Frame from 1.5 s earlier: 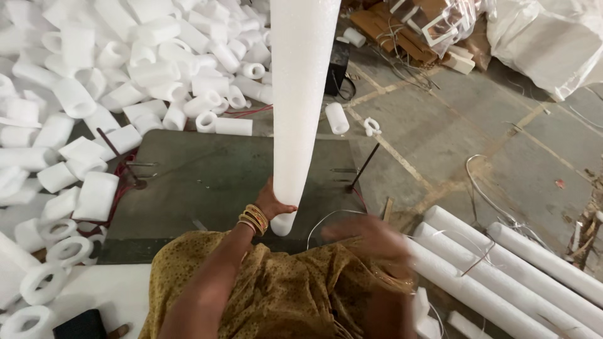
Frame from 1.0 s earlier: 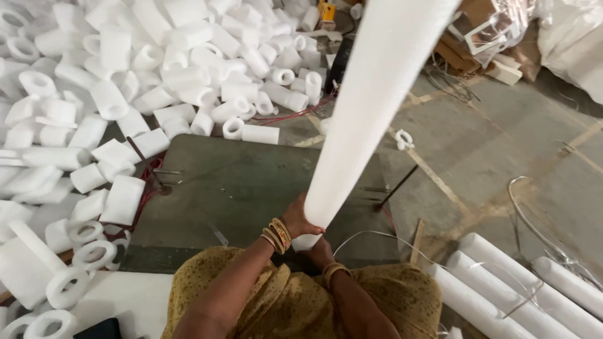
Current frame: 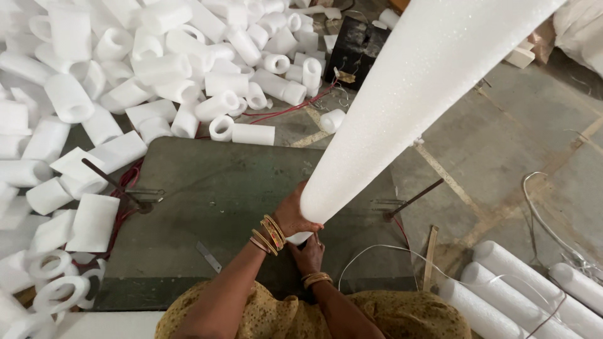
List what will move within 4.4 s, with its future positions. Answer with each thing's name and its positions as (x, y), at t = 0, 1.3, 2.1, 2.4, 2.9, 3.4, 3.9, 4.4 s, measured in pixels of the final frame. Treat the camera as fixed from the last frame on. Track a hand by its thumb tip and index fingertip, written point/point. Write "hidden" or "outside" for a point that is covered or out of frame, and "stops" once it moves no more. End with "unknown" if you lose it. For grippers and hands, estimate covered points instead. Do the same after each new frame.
long white foam tube: (410, 87) (354, 65) (310, 57) (298, 50) (292, 39) (281, 39) (281, 41) (269, 48)
left hand: (322, 230)/(315, 178) (291, 207)/(279, 156) (262, 195)/(246, 146) (255, 190)/(236, 140) (251, 184)/(226, 139) (247, 180)/(219, 136) (247, 180)/(216, 137) (246, 178)/(211, 136)
right hand: (288, 243)/(306, 229) (267, 229)/(284, 212) (246, 223)/(267, 201) (241, 219)/(260, 197) (239, 217)/(254, 195) (238, 216)/(249, 195) stops

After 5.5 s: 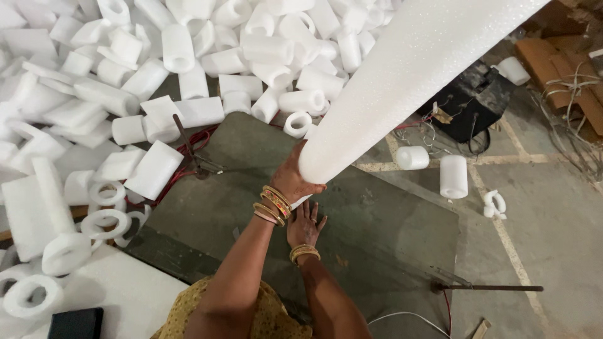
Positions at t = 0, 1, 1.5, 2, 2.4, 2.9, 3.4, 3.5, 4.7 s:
long white foam tube: (398, 71) (377, 74) (371, 71) (368, 52) (423, 91) (278, 117) (123, 120) (97, 147) (7, 161)
left hand: (328, 189)/(307, 138) (325, 184)/(304, 139) (326, 178)/(305, 135) (340, 166)/(313, 122) (411, 214)/(384, 122) (319, 297)/(324, 212) (242, 259)/(252, 224) (233, 277)/(240, 243) (165, 279)/(200, 242)
right hand: (291, 214)/(302, 199) (286, 223)/(300, 206) (283, 222)/(298, 204) (289, 266)/(299, 243) (345, 252)/(390, 223) (308, 312)/(349, 253) (295, 330)/(328, 270) outside/(310, 286) outside

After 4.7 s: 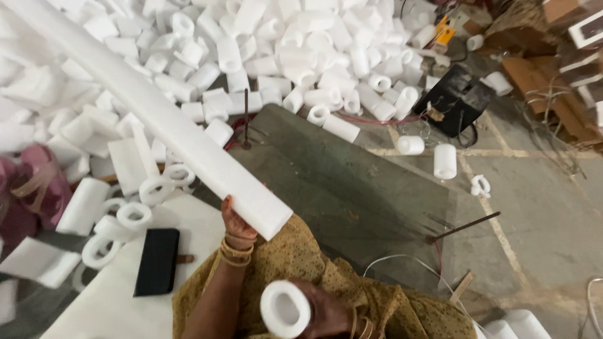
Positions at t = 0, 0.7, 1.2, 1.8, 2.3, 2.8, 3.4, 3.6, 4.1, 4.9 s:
long white foam tube: (141, 104) (151, 116) (163, 123) (147, 108) (149, 108) (165, 109) (221, 84) (257, 77) (356, 96) (435, 104)
short white foam tube piece: (286, 309) hidden hidden (252, 289) hidden hidden hidden hidden hidden hidden
left hand: (228, 197)/(249, 179) (230, 202)/(248, 182) (228, 200)/(246, 180) (234, 204)/(255, 187) (242, 204)/(256, 188) (234, 190)/(248, 176) (302, 184)/(295, 163) (329, 188)/(319, 167) (362, 206)/(356, 182) (381, 193)/(377, 167)
right hand: (299, 335)/(290, 274) (256, 326)/(244, 268) (273, 305)/(267, 254) (295, 208)/(310, 165) (285, 185)/(294, 141) (280, 246)/(297, 198) (323, 245)/(348, 214) (321, 236)/(348, 211) (323, 232)/(348, 210) (332, 217)/(352, 207)

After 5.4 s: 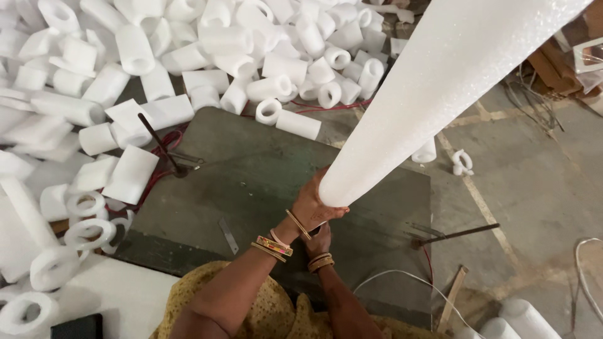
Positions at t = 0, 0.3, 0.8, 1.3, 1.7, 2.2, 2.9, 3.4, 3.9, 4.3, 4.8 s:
long white foam tube: (429, 80) (392, 74) (346, 71) (333, 66) (323, 68) (345, 69) (380, 72) (370, 68) (353, 67) (347, 66) (343, 68)
left hand: (346, 210)/(338, 170) (333, 194)/(323, 154) (313, 178)/(300, 146) (304, 173)/(284, 136) (302, 170)/(282, 134) (320, 168)/(302, 133) (340, 169)/(319, 129) (334, 167)/(309, 126) (326, 164)/(299, 125) stops
right hand: (299, 227)/(317, 213) (291, 219)/(313, 204) (275, 212)/(297, 195) (268, 208)/(283, 189) (266, 206)/(281, 185) (278, 204)/(299, 185) (299, 207)/(313, 190) (297, 208)/(306, 192) (291, 206)/(298, 190) stops

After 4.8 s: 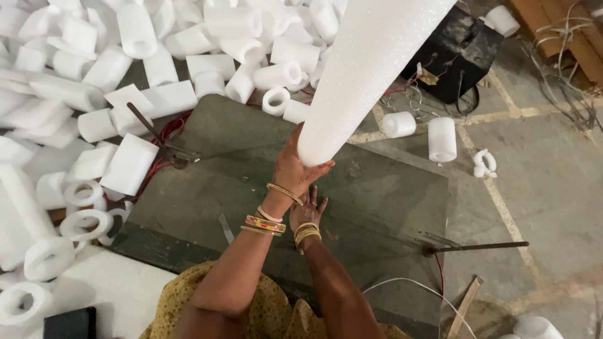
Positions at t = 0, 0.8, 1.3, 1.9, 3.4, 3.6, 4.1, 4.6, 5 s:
long white foam tube: (363, 62) (353, 60) (351, 45) (107, 104) (79, 233) (54, 240) (38, 245) (53, 246) (40, 255)
short white foam tube piece: hidden hidden hidden hidden (293, 251) (288, 259) (309, 288) hidden hidden
left hand: (334, 164)/(309, 122) (331, 163)/(308, 122) (351, 146)/(327, 106) (265, 214)/(248, 197) (175, 250)/(178, 237) (166, 254)/(171, 241) (145, 256)/(157, 240) (173, 262)/(176, 249) (208, 283)/(199, 264)
right hand: (296, 201)/(304, 186) (291, 221)/(300, 200) (313, 239)/(322, 228) (318, 243)/(361, 204) (287, 257)/(283, 208) (286, 263)/(285, 222) (308, 290)/(296, 249) (249, 274)/(256, 199) (242, 329)/(245, 263)

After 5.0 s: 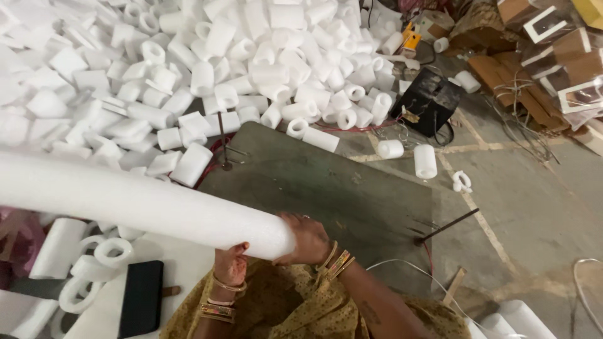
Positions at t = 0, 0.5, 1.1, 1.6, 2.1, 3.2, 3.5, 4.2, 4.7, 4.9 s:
long white foam tube: (137, 203) (188, 116) (380, 107) (406, 99) (367, 106) (339, 93) (322, 91) (316, 87) (337, 90) (347, 90)
left hand: (243, 244)/(235, 231) (278, 203)/(268, 179) (342, 219)/(334, 181) (342, 209)/(336, 171) (340, 186)/(332, 153) (321, 161)/(316, 136) (312, 155)/(306, 130) (309, 153)/(300, 128) (326, 153)/(317, 127) (331, 154)/(323, 128)
right hand: (275, 265)/(276, 214) (298, 251)/(322, 218) (318, 228)/(317, 216) (310, 228)/(324, 215) (307, 217)/(324, 206) (290, 200)/(312, 195) (284, 195)/(306, 189) (275, 188)/(304, 182) (289, 189)/(316, 185) (292, 189)/(321, 186)

